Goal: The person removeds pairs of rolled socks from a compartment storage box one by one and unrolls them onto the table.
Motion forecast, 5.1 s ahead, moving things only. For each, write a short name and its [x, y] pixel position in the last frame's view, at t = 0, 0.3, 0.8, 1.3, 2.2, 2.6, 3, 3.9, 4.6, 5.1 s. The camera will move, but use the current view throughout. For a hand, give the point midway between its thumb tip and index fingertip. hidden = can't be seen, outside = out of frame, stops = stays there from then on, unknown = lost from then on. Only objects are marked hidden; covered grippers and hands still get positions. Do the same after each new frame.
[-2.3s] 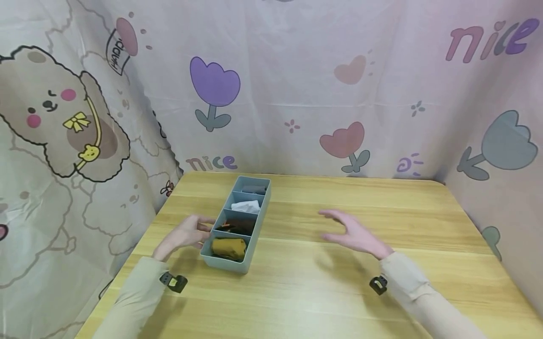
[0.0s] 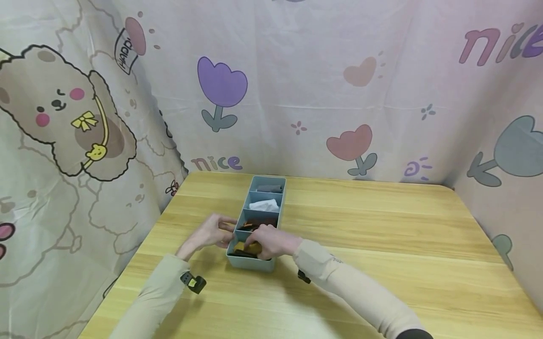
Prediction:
pair of mustard yellow socks with striped cuffs: [247, 250] [249, 248] [262, 236] [303, 230] [317, 235] [320, 234] [321, 232] [322, 231] [322, 228] [322, 226]
left hand: [231, 232] [230, 232] [225, 231] [242, 221] [305, 242] [309, 248] stops
right hand: [245, 255] [247, 253] [269, 234] [309, 229] [321, 232] [326, 227] [323, 229] [315, 218] [317, 212] [320, 206]

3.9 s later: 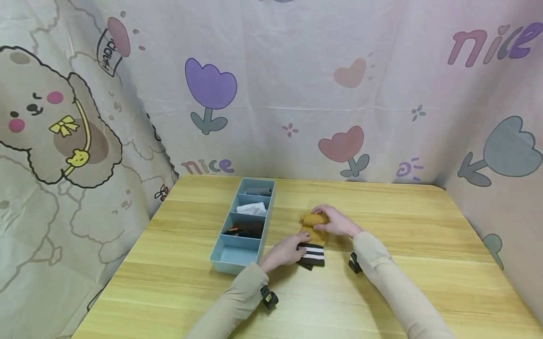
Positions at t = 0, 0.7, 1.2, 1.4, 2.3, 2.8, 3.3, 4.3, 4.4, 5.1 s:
pair of mustard yellow socks with striped cuffs: [315, 234] [315, 231] [315, 229] [316, 227] [317, 225] [316, 223] [315, 225] [317, 228] [318, 228] [326, 228]
right hand: [308, 221] [309, 215] [312, 209] [313, 205] [317, 197] [310, 195] [305, 198] [323, 204] [326, 205] [346, 219]

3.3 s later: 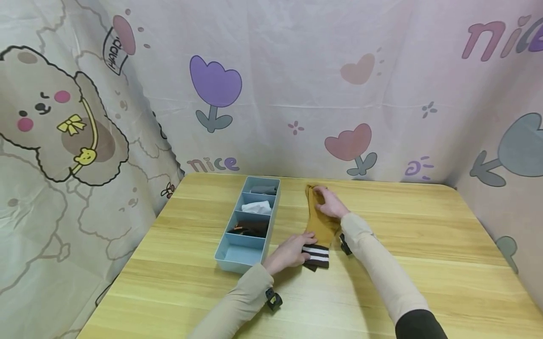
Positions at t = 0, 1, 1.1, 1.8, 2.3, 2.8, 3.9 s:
pair of mustard yellow socks with striped cuffs: [321, 224] [323, 228] [324, 228] [331, 228] [337, 227] [330, 224] [315, 225]
left hand: [310, 251] [297, 251] [298, 251] [299, 235] [311, 222] [307, 212] [296, 206]
right hand: [310, 197] [329, 203] [332, 204] [353, 219] [357, 229] [346, 240] [322, 247]

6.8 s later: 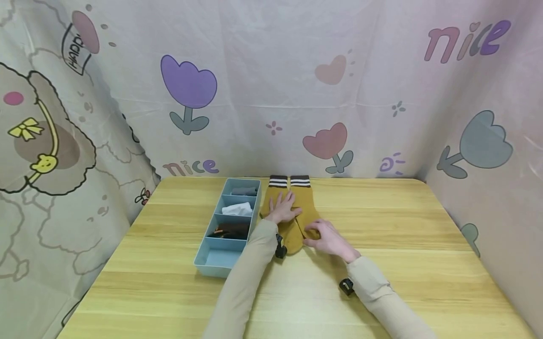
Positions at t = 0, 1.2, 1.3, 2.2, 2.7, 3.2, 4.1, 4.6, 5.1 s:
right hand: [300, 238] [296, 221] [293, 220] [248, 216] [230, 220] [224, 226] [217, 236] [217, 236] [218, 232]

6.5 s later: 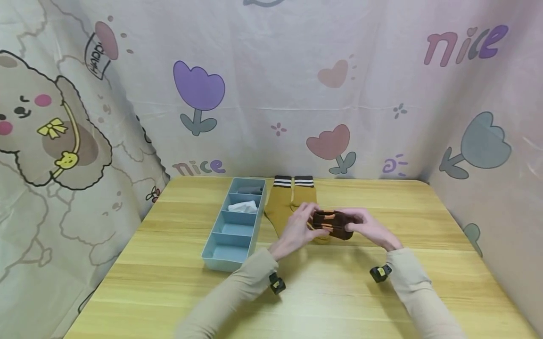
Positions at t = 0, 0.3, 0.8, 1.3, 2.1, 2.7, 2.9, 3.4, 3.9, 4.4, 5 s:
pair of dark brown socks with orange labels: [333, 224] [344, 225] [355, 228] [355, 236] [356, 234] [356, 231] [355, 231] [355, 229] stops
left hand: [321, 225] [333, 226] [343, 229] [343, 241] stops
right hand: [334, 222] [346, 230] [356, 225] [354, 221] [356, 214] [353, 208] [352, 208] [350, 205] stops

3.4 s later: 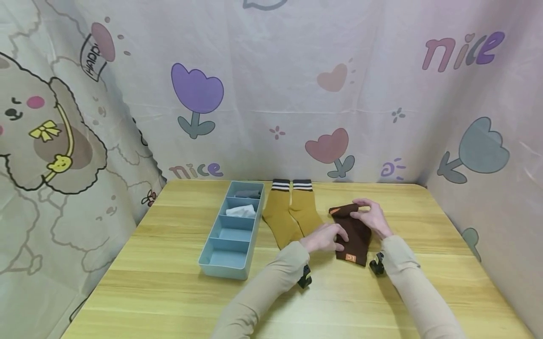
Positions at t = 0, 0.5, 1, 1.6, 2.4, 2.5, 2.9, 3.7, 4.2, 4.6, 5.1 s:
pair of dark brown socks with orange labels: [354, 234] [353, 232] [354, 231] [354, 231] [353, 228] [353, 228] [353, 229] [359, 230] [368, 227] stops
left hand: [342, 248] [342, 248] [342, 248] [342, 247] [342, 248] [342, 248] [342, 248] [350, 253] [354, 246] [347, 233] [346, 224]
right hand: [349, 208] [347, 205] [344, 206] [347, 205] [337, 201] [335, 203] [336, 205] [349, 209] [372, 211] [387, 214] [392, 226]

